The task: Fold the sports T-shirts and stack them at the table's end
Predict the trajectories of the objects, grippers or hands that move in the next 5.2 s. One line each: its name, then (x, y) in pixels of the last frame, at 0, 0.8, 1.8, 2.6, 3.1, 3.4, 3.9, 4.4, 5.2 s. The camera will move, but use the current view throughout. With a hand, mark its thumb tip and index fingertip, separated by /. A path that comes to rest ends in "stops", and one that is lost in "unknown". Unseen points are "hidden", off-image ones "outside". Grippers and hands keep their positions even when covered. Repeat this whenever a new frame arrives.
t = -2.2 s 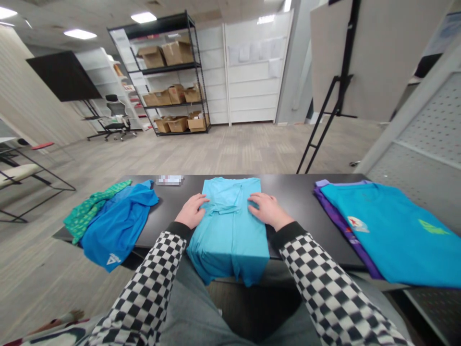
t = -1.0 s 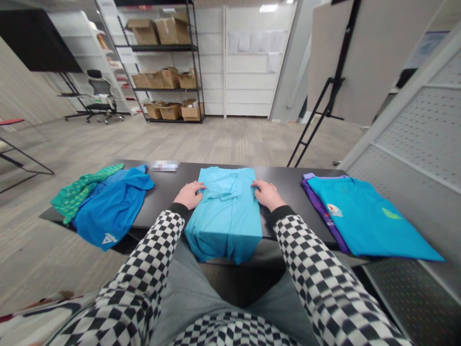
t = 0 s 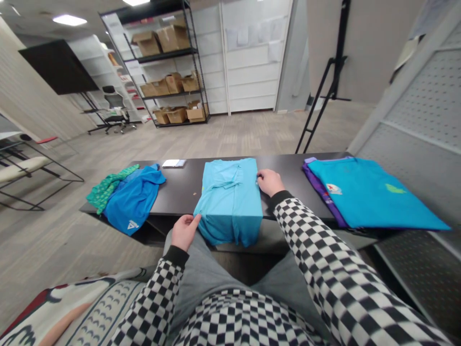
left hand: (200, 214)/(194, 220) (202, 213)/(197, 211) (216, 211)/(214, 206) (209, 207)/(209, 202) (203, 218)/(202, 224) (206, 213)/(205, 222) (201, 214)/(201, 220) (199, 212)/(198, 220) (201, 216)/(197, 224)
right hand: (259, 177)/(254, 176) (261, 248)/(252, 251) (243, 266)/(235, 270) (238, 244)/(229, 242) (220, 221)/(220, 224) (219, 219)/(220, 226) (220, 219)/(220, 226) (222, 221)/(222, 226) (227, 218)/(228, 230)

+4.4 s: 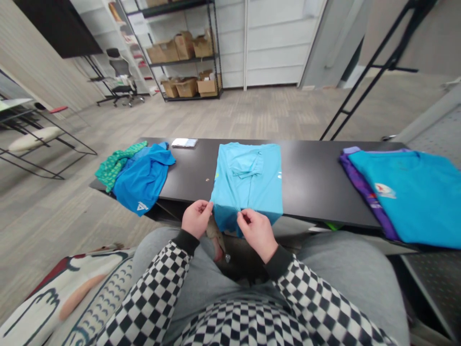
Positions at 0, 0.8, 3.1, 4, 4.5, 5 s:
light blue T-shirt: (248, 184) (249, 183) (252, 192) (249, 175) (260, 192) (261, 239)
left hand: (214, 202)/(211, 210) (216, 206)/(210, 213) (220, 202)/(218, 198) (221, 206)/(227, 202) (211, 201)/(219, 195) (237, 179)/(235, 178)

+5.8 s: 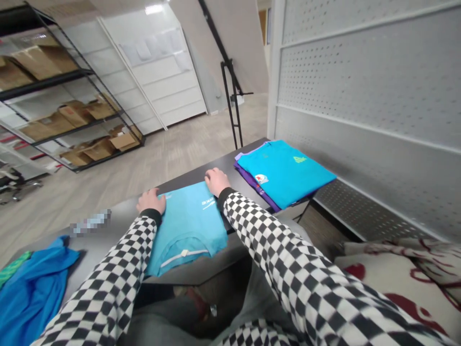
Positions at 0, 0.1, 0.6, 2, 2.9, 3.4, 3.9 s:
light blue T-shirt: (187, 226) (192, 226) (178, 228) (156, 247) (163, 254) (147, 277) (239, 283)
left hand: (166, 195)/(163, 191) (171, 202)/(168, 197) (174, 242)/(177, 230) (183, 268)/(174, 248) (165, 276)/(171, 256) (84, 283)/(98, 263) (137, 187)/(145, 187)
right hand: (208, 178)/(207, 177) (208, 184)/(203, 181) (206, 205)/(203, 201) (191, 258)/(189, 238) (214, 244)/(207, 237) (208, 210)/(207, 204) (290, 123)/(298, 127)

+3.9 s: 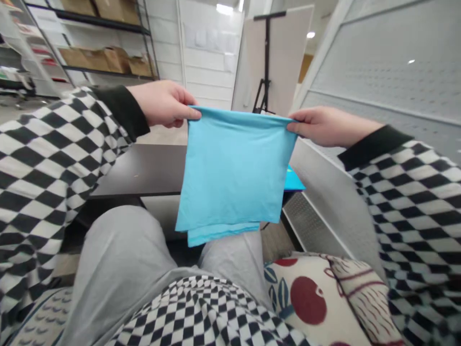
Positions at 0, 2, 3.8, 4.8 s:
light blue T-shirt: (234, 173) (251, 163) stops
royal blue printed T-shirt: hidden hidden (12, 177) (16, 75)
azure T-shirt with white logo: (45, 178) (45, 178) (70, 166) (80, 158)
left hand: (202, 116)/(198, 121) (197, 236)/(196, 234) (74, 180)/(44, 166) outside
right hand: (286, 123)/(291, 130) (192, 236)/(187, 241) (190, 230)/(188, 233) (194, 229)/(191, 232)

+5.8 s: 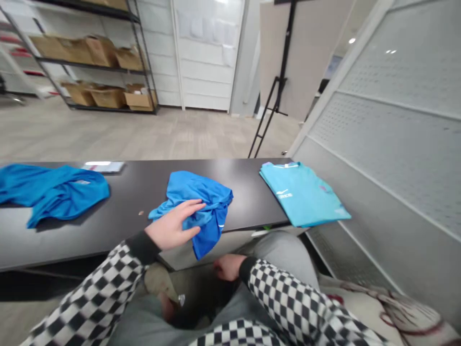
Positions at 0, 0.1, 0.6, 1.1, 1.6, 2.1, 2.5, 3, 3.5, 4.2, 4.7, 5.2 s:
royal blue printed T-shirt: (196, 207) (197, 204) (197, 201) (184, 198) (191, 200) (191, 200) (189, 202) (187, 227) (195, 217) (189, 216) stops
left hand: (199, 228)/(208, 207) (188, 231)/(199, 210) (180, 220)/(181, 217) (116, 181)/(125, 184) (178, 221)/(182, 211) (104, 202)/(110, 192) (162, 214)/(164, 200) (170, 218)/(178, 211) (155, 209)/(159, 206) (154, 181)/(156, 182) (162, 196)/(164, 188) unknown
right hand: (219, 276)/(216, 278) (217, 271)/(212, 272) (204, 233)/(202, 222) (231, 209)/(233, 203) (219, 213)/(218, 201) (248, 198)/(246, 191) (213, 218)/(210, 210) (230, 208)/(220, 201) (233, 205)/(225, 200) (232, 205)/(224, 201) (234, 204)/(231, 187) (250, 186)/(251, 186)

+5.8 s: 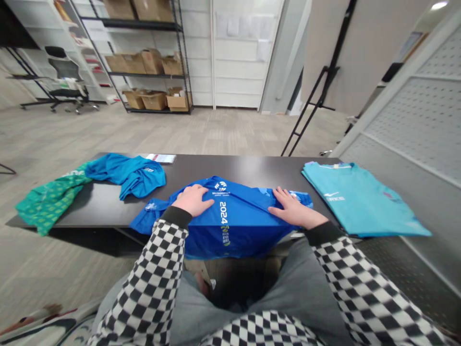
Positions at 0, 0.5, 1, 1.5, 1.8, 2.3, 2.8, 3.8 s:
royal blue printed T-shirt: (227, 217) (240, 217) (226, 220) (217, 225) (221, 224) (247, 206) (239, 208) (232, 204)
left hand: (213, 200)/(209, 190) (204, 195)/(198, 186) (210, 209)/(205, 188) (210, 202)/(208, 190) (210, 200)/(208, 189) (220, 182)/(214, 172) (214, 179)/(210, 167) (207, 174)/(200, 163)
right hand: (268, 207)/(271, 190) (276, 197)/(284, 180) (254, 220)/(256, 199) (248, 221)/(247, 199) (260, 206)/(255, 206) (273, 154)/(274, 150) (264, 183)/(269, 173) (253, 173)/(262, 164)

